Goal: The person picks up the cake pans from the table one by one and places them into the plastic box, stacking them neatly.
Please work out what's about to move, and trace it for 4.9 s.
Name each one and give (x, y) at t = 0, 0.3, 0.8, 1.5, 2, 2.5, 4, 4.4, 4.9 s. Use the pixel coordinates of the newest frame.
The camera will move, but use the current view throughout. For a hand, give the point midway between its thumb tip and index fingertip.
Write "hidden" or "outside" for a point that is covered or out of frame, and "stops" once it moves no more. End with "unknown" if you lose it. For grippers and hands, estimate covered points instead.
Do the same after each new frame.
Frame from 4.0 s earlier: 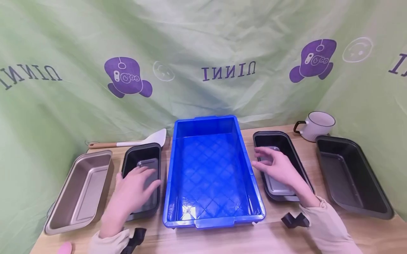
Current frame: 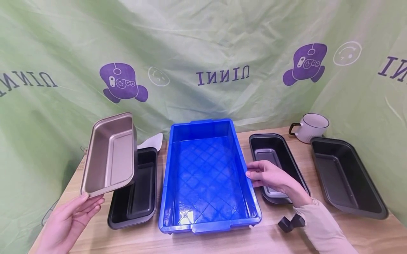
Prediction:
gold loaf pan: (111, 155) (132, 151) (164, 141) (195, 148) (203, 152) (205, 157) (213, 167) stops
left hand: (87, 197) (109, 188) (142, 175) (176, 173) (185, 176) (189, 179) (189, 193) (184, 182) (150, 169)

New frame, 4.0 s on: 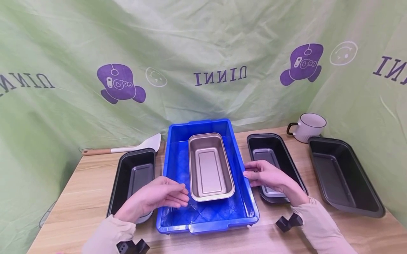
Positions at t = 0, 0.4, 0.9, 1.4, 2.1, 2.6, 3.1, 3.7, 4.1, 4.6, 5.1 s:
black loaf pan: (132, 187) (132, 187) (132, 187) (132, 187) (132, 187) (132, 189) (132, 189) (133, 188) (133, 186) (126, 176) (132, 160)
left hand: (187, 193) (182, 182) (148, 169) (116, 186) (95, 212) (110, 231) (111, 232) (112, 229) (113, 227) (109, 220) (116, 203)

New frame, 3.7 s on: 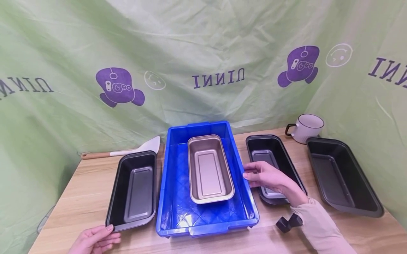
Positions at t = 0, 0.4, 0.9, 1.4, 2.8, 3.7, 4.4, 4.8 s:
black loaf pan: (133, 190) (133, 188) (126, 179) (132, 162) (189, 147) (204, 160) (208, 164) (210, 166)
left hand: (111, 233) (113, 231) (108, 223) (115, 206) (171, 177) (187, 185) (194, 196) (194, 199)

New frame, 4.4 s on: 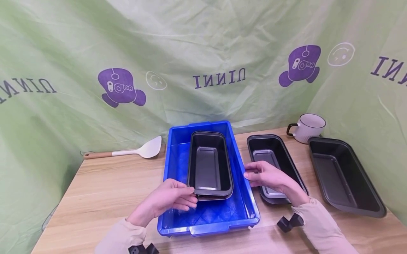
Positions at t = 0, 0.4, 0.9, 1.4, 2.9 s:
left hand: (195, 195) (195, 199) (186, 188) (159, 171) (167, 179)

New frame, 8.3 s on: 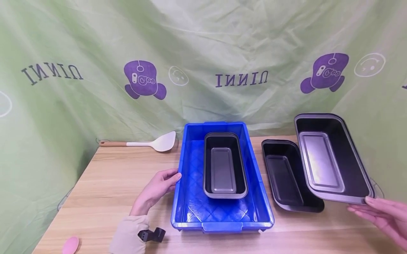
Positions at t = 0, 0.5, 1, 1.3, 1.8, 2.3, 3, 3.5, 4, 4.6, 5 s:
black loaf pan: (331, 158) (305, 150) (277, 143) (260, 140) (238, 151) (229, 159) (227, 158) (223, 162) stops
right hand: (364, 201) (339, 191) (307, 181) (288, 175) (267, 180) (251, 180) (247, 186) (247, 181) (255, 175) (302, 179) (329, 193)

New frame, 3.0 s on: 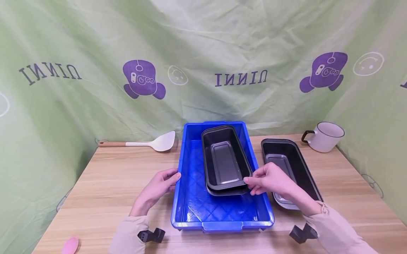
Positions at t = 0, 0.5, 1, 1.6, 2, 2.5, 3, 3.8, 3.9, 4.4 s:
right hand: (247, 185) (247, 180) (255, 174) (302, 178) (328, 192) (330, 216) (324, 211) (318, 212) (318, 212) (315, 210)

